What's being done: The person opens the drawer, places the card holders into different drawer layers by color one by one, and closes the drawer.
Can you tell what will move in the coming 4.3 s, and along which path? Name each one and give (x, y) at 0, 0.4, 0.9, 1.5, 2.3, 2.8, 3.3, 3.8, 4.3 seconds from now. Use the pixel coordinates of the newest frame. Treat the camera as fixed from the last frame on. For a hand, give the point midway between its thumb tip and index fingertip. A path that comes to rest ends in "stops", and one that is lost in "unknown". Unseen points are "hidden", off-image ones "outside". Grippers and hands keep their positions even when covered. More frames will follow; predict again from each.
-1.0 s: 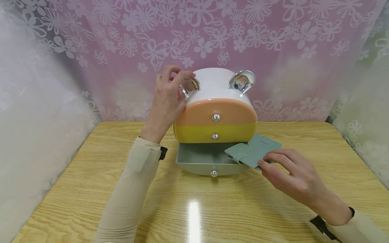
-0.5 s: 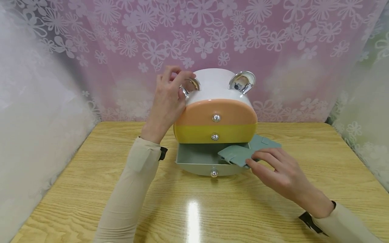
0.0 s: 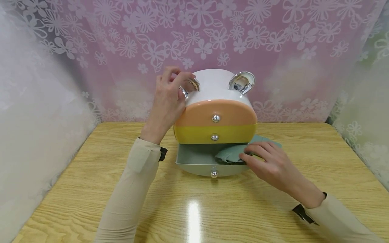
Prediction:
green card holder: (232, 155) (221, 155) (216, 155) stops
green card holder: (264, 141) (264, 141) (264, 141) (264, 141) (263, 148) (266, 146) (269, 145) (273, 144) (275, 142)
right hand: (246, 159) (247, 158) (262, 148) (269, 147) (269, 153) (273, 150) (278, 149) (280, 147) (285, 147)

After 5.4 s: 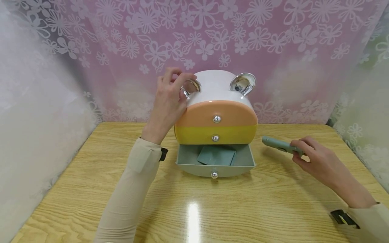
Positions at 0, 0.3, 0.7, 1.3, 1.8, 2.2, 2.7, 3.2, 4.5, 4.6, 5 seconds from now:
green card holder: (282, 146) (281, 147) (281, 147) (279, 148) (276, 148) (270, 148) (264, 149) (253, 151) (225, 155) (224, 155) (221, 153)
right hand: (295, 151) (296, 153) (297, 155) (297, 157) (297, 157) (292, 157) (284, 158) (274, 160) (245, 163) (244, 162) (240, 158)

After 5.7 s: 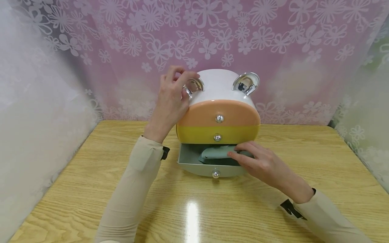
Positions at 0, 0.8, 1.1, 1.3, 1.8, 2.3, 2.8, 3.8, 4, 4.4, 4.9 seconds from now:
right hand: (237, 158) (236, 160) (235, 160) (233, 164) (223, 177) (217, 182) (218, 177) (219, 173) (217, 171) (216, 168) (216, 168)

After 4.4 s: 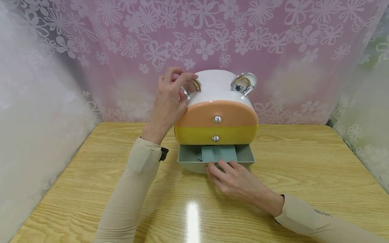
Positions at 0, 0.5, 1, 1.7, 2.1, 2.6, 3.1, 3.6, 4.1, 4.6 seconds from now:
green drawer with silver knob: (216, 163) (215, 163) (215, 162) (215, 159) (215, 158) (215, 155) (215, 154) stops
right hand: (214, 168) (214, 168) (214, 168) (214, 164) (214, 163) (215, 161) (215, 159) stops

